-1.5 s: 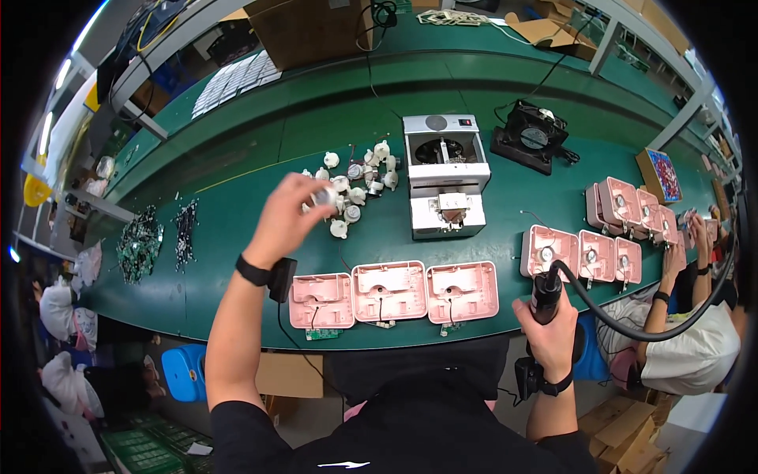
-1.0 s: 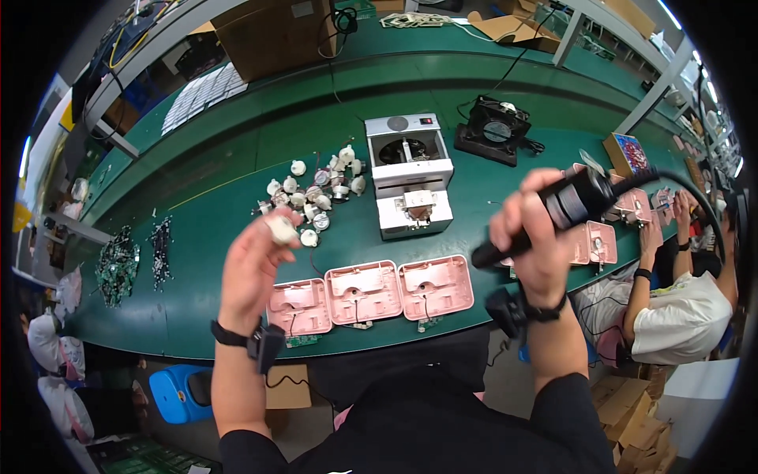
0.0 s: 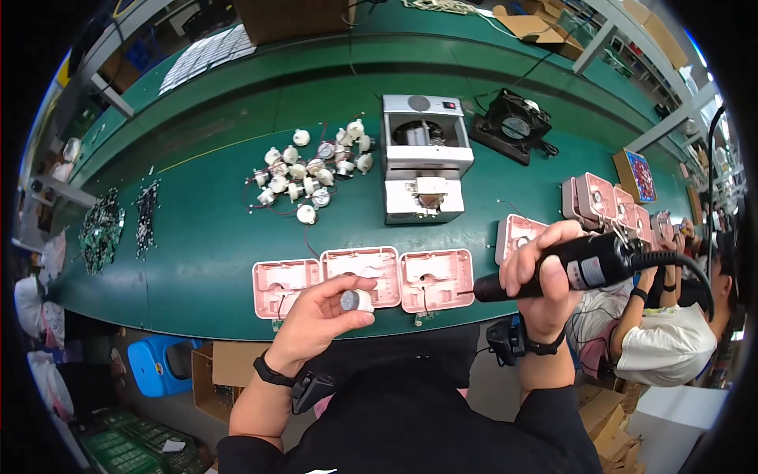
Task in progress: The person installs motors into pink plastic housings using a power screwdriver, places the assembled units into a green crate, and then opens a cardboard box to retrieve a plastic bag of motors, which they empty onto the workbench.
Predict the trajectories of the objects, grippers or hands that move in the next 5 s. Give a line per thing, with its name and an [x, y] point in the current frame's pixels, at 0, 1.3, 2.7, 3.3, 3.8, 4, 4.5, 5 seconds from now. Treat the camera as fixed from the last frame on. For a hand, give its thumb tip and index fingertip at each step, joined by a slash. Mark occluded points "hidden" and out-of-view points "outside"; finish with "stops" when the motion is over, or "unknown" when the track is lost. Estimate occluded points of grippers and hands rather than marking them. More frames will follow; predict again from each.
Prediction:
black power screwdriver: [557, 269] [575, 303] [492, 291] [489, 275] [486, 271] [487, 268] [550, 191] [520, 186]
small white and silver motor: [355, 301] [426, 283] stops
left hand: [367, 318]/[369, 280] [428, 294]/[427, 273] [428, 290]/[427, 273] [427, 291]/[426, 271] [426, 291]/[426, 271] [427, 290]/[427, 271] [428, 294]/[426, 269] [409, 329]/[406, 261]
right hand: [549, 258]/[546, 236] [549, 297]/[557, 279] [441, 287]/[462, 262] [441, 274]/[462, 252] [439, 272]/[460, 250] [440, 270]/[460, 249] [512, 170]/[519, 157] [488, 171]/[494, 166]

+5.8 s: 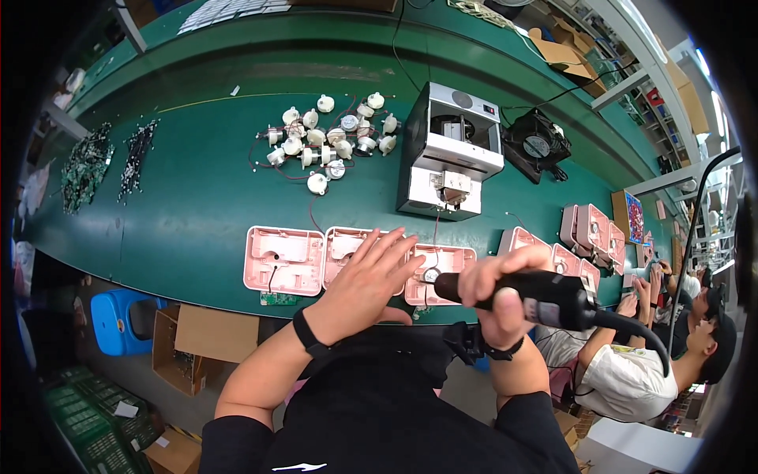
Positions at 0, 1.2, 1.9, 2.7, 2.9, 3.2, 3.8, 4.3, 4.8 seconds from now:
black power screwdriver: [521, 295] [569, 346] [547, 331] [492, 291] [488, 286] [484, 281] [563, 215] [554, 198] [581, 299]
left hand: [409, 310]/[421, 259] [421, 310]/[429, 298] [419, 315]/[429, 285] [408, 303]/[426, 246] [408, 302]/[425, 246] [408, 300]/[426, 247] [409, 301]/[423, 246] [404, 300]/[416, 244] [284, 263]/[253, 222]
right hand: [505, 300]/[511, 264] [593, 393]/[590, 319] [557, 362]/[556, 303] [450, 289]/[473, 259] [446, 286]/[468, 257] [438, 280]/[458, 256] [541, 190]/[548, 178] [542, 173]/[542, 165] [595, 295]/[584, 268]

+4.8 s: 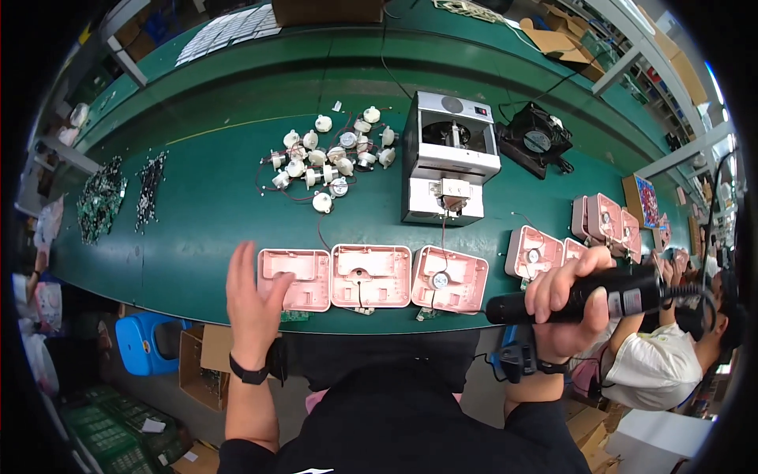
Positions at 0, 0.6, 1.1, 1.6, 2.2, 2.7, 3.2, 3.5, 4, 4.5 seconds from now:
black power screwdriver: [580, 297] [504, 287] [522, 279] [537, 276] [544, 300] [550, 304] [556, 314] [556, 312] [562, 310] [548, 301]
pink plastic housing: [449, 281] [451, 282] [475, 275] stops
pink plastic housing: [371, 276] [377, 281] [409, 276] stops
pink plastic housing: [295, 280] [296, 285] [325, 281] stops
small white and silver motor: [322, 203] [322, 203] [322, 203] [322, 203] [322, 203] [322, 203] [322, 203] [324, 201] [301, 192] [333, 251]
left hand: [294, 282]/[261, 246] [275, 296]/[261, 277] [301, 295]/[289, 275] [448, 252]/[443, 239] [452, 243]/[445, 228] [480, 267]/[467, 236] [480, 268]/[473, 229] [332, 213]/[331, 200] [305, 206]/[313, 187] [336, 258]/[347, 239]
right hand: [594, 293]/[582, 264] [483, 304]/[497, 291] [502, 292]/[516, 283] [509, 283]/[519, 271] [518, 304]/[526, 292] [523, 309]/[530, 298] [527, 319]/[537, 305] [527, 319]/[538, 301] [527, 316]/[540, 295] [505, 313]/[519, 284]

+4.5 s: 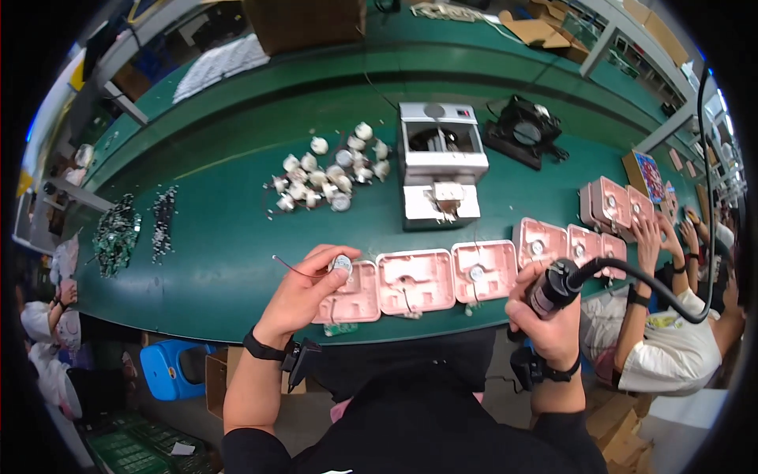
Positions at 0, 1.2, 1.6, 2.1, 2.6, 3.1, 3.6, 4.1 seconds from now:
black power screwdriver: [551, 292] [510, 279] [468, 271] [468, 266] [532, 176] [483, 249] [431, 267] [434, 273]
small white and silver motor: [341, 264] [407, 284] stops
left hand: [344, 270]/[353, 252] [402, 295]/[406, 274] [404, 295]/[406, 275] [403, 293]/[407, 274] [404, 294]/[403, 273] [404, 294]/[395, 255] [401, 287]/[395, 250] [399, 290]/[391, 251]
right hand: [510, 308]/[521, 278] [468, 282]/[488, 250] [427, 271]/[446, 246] [432, 265]/[447, 242] [510, 151]/[514, 142] [446, 237]/[459, 215] [389, 272]/[404, 247] [388, 279]/[406, 250]

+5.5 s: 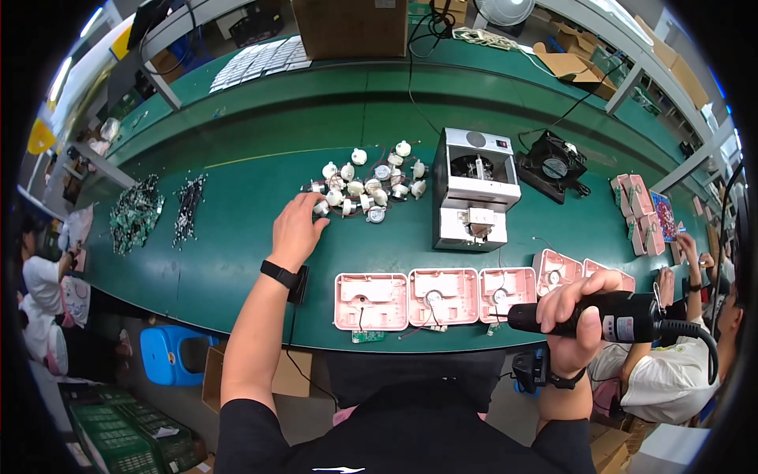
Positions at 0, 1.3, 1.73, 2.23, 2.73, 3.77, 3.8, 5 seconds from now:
black power screwdriver: [592, 318] [565, 324] [538, 336] [417, 289] [384, 279] [541, 196] [538, 202] [374, 296]
pink plastic housing: [371, 301] [371, 301] [371, 301] [348, 304] [341, 303] [365, 299] [364, 300] [346, 302]
small white and silver motor: [321, 207] [346, 311] [361, 303] [378, 297] [388, 297] [372, 300] [372, 301] hidden
left hand: [323, 218]/[319, 198] [349, 320]/[353, 299] [358, 313]/[365, 293] [360, 310]/[362, 290] [361, 311]/[362, 289] [364, 306]/[337, 269] [364, 306]/[337, 269] [367, 319]/[358, 303]
right hand: [592, 315]/[592, 284] [559, 329]/[561, 293] [522, 348]/[528, 303] [377, 298]/[395, 267] [349, 288]/[358, 262] [532, 173]/[534, 168] [531, 177]/[534, 172] [355, 298]/[367, 258]

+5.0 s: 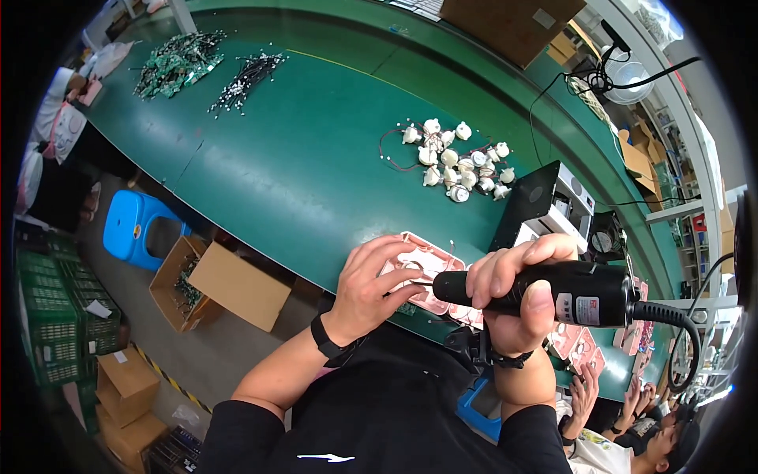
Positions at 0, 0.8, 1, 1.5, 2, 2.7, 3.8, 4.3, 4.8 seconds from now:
black power screwdriver: [545, 293] [498, 275] [479, 267] [463, 267] [557, 348] [578, 357] [587, 385] [568, 279] [541, 275]
pink plastic housing: [530, 323] [530, 323] [530, 323] [530, 323] [534, 324] [560, 338] [601, 346] stops
pink plastic housing: [469, 313] [469, 313] [469, 313] [469, 313] [493, 303] [535, 325] [585, 330] stops
pink plastic housing: [424, 270] [417, 268] [417, 267] [413, 266] [430, 274] [504, 310] [573, 317] stops
left hand: [413, 292]/[418, 273] [415, 281]/[396, 222] [411, 278]/[400, 225] [411, 277]/[404, 228] [394, 288]/[384, 245] [459, 319]/[457, 283] [452, 294]/[455, 273] [370, 264]/[366, 238] [343, 249]/[333, 230]
right hand: [544, 290]/[535, 252] [463, 272]/[479, 240] [437, 263]/[459, 232] [418, 254]/[443, 234] [541, 336]/[550, 333] [568, 353]/[568, 357] [594, 371]/[595, 364] [583, 254]/[573, 261] [552, 264]/[556, 257]

